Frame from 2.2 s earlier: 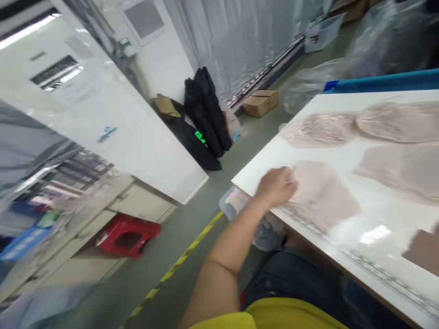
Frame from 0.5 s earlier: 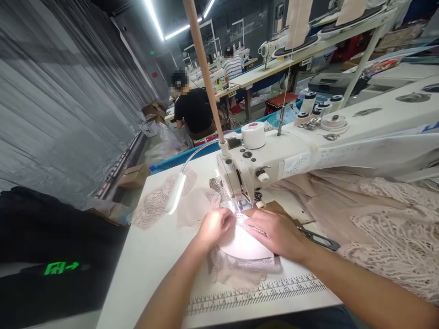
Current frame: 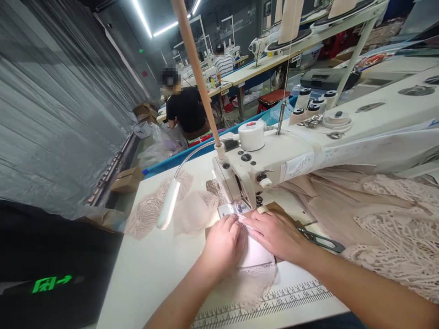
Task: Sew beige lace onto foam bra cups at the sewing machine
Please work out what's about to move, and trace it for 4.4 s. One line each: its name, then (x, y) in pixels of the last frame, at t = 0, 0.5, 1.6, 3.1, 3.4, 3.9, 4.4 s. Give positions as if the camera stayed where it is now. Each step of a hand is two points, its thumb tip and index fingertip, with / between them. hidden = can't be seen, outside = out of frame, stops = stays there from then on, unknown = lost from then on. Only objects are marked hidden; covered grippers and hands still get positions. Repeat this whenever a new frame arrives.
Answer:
foam bra cup with beige lace: (248, 258) (244, 251) (234, 245) (229, 234) (228, 232) (221, 222) (222, 223)
left hand: (243, 235)/(247, 227) (241, 234)/(241, 215) (238, 234)/(242, 223) (233, 225)/(245, 216) (236, 225)/(242, 212) (237, 238)/(237, 226) (231, 229)/(231, 235)

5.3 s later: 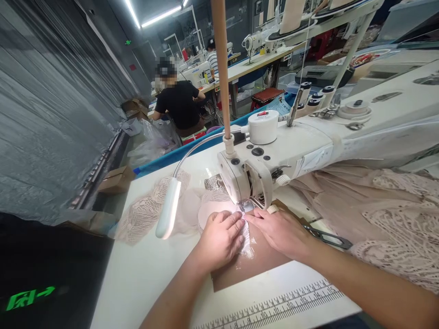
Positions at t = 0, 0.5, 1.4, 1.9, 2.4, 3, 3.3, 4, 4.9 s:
left hand: (243, 236)/(247, 221) (242, 240)/(247, 227) (245, 245)/(253, 237) (245, 241)/(249, 230) (240, 235)/(239, 241) (239, 233)/(237, 242) (245, 243)/(250, 241) (248, 244)/(251, 240) (242, 229)/(245, 219)
right hand: (261, 222)/(246, 219) (266, 231)/(251, 233) (265, 238)/(257, 243) (264, 240)/(257, 245) (268, 236)/(258, 240) (266, 243)/(260, 247) (265, 248)/(255, 249) (266, 242)/(258, 246) (268, 245)/(255, 245)

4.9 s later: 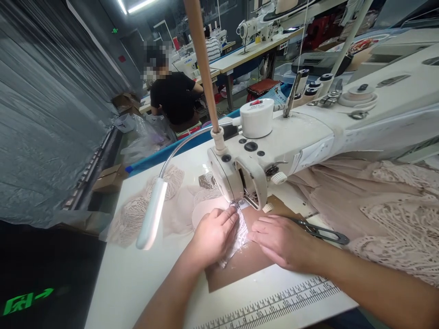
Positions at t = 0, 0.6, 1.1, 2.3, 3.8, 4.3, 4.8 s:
foam bra cup with beige lace: (219, 221) (223, 221) (218, 215) (209, 209) (226, 223) (221, 220) (221, 218)
left hand: (237, 227)/(240, 216) (234, 224)/(238, 212) (235, 225)/(240, 212) (228, 220)/(231, 206) (236, 238)/(240, 216) (237, 233)/(239, 242) (242, 236)/(243, 217)
right hand: (264, 243)/(250, 243) (262, 234)/(250, 236) (261, 229)/(247, 228) (255, 217)/(241, 214) (257, 225)/(247, 226) (256, 232)/(246, 232) (252, 230)/(260, 241)

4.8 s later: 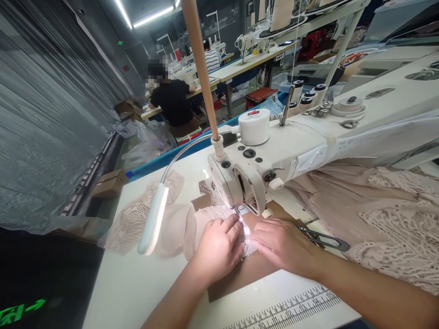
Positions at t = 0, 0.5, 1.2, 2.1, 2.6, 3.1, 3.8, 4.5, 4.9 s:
foam bra cup with beige lace: (221, 224) (217, 221) (217, 219) (223, 228) hidden hidden (251, 304) (243, 295) (244, 298)
black thread snips: (326, 241) (326, 241) (326, 241) hidden hidden hidden (249, 245) (248, 242) (248, 248)
left hand: (243, 242)/(244, 223) (243, 242)/(243, 222) (226, 227)/(236, 215) (216, 244)/(227, 239) unknown
right hand: (253, 236)/(261, 248) (252, 232)/(254, 240) (249, 232)/(244, 232) (273, 240)/(265, 235) (298, 235)/(293, 229) (307, 251)/(288, 238) (242, 250)/(251, 255) (248, 244)/(239, 239) (243, 250)/(243, 250)

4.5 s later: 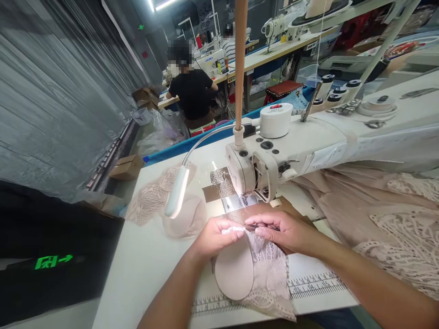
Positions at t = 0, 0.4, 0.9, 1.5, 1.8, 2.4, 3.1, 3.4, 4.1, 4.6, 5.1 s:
foam bra cup with beige lace: (244, 269) (245, 270) (246, 273) (245, 254) (241, 243) (240, 238) (243, 243) (239, 236) (235, 238) (232, 232) (231, 228)
black thread snips: (254, 227) (254, 231) (253, 229) (265, 223) (269, 221) (262, 225) (260, 222) stops
left hand: (244, 234)/(248, 230) (246, 237)/(249, 237) (249, 237)/(252, 237) (222, 215)/(216, 219) (229, 206)/(227, 209) (230, 204)/(236, 201) (243, 224)/(245, 208) (238, 219)/(241, 212) (249, 229)/(252, 211) (243, 222)/(249, 212) (241, 218)/(248, 210)
right hand: (254, 229)/(245, 225) (249, 232)/(248, 234) (247, 229)/(250, 233) (258, 224)/(259, 227) (266, 224)/(269, 230) (262, 221)/(257, 222) (257, 222)/(252, 218) (258, 221)/(249, 213) (263, 222)/(250, 216) (263, 224)/(249, 217) (266, 224)/(249, 211)

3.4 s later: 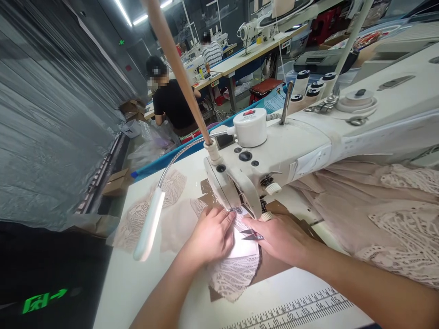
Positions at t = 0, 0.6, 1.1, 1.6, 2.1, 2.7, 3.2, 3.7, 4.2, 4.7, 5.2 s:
foam bra cup with beige lace: (235, 254) (231, 256) (227, 249) (226, 244) (226, 239) (223, 233) (248, 283) (244, 290) (298, 310) (292, 318) (294, 316)
foam bra cup with beige lace: (180, 226) (180, 226) (180, 226) (180, 226) (180, 226) (180, 226) (180, 226) (191, 249) (206, 281) (212, 301) (217, 311)
black thread snips: (254, 236) (255, 239) (254, 241) (253, 237) (255, 240) (254, 237) (260, 246) (253, 293) (258, 235) (238, 240) (236, 243)
left hand: (232, 233)/(235, 224) (245, 245)/(246, 223) (237, 237)/(244, 224) (235, 232)/(242, 222) (233, 234)/(243, 223) (230, 230)/(236, 213) (256, 301)/(256, 261) unknown
right hand: (254, 233)/(243, 225) (259, 233)/(245, 227) (259, 236)/(244, 229) (262, 234)/(244, 222) (261, 234)/(244, 228) (258, 234)/(241, 227) (253, 246)/(248, 250) (266, 284)/(259, 295) (246, 249)/(237, 234) (226, 246)/(233, 253) (233, 247)/(224, 244)

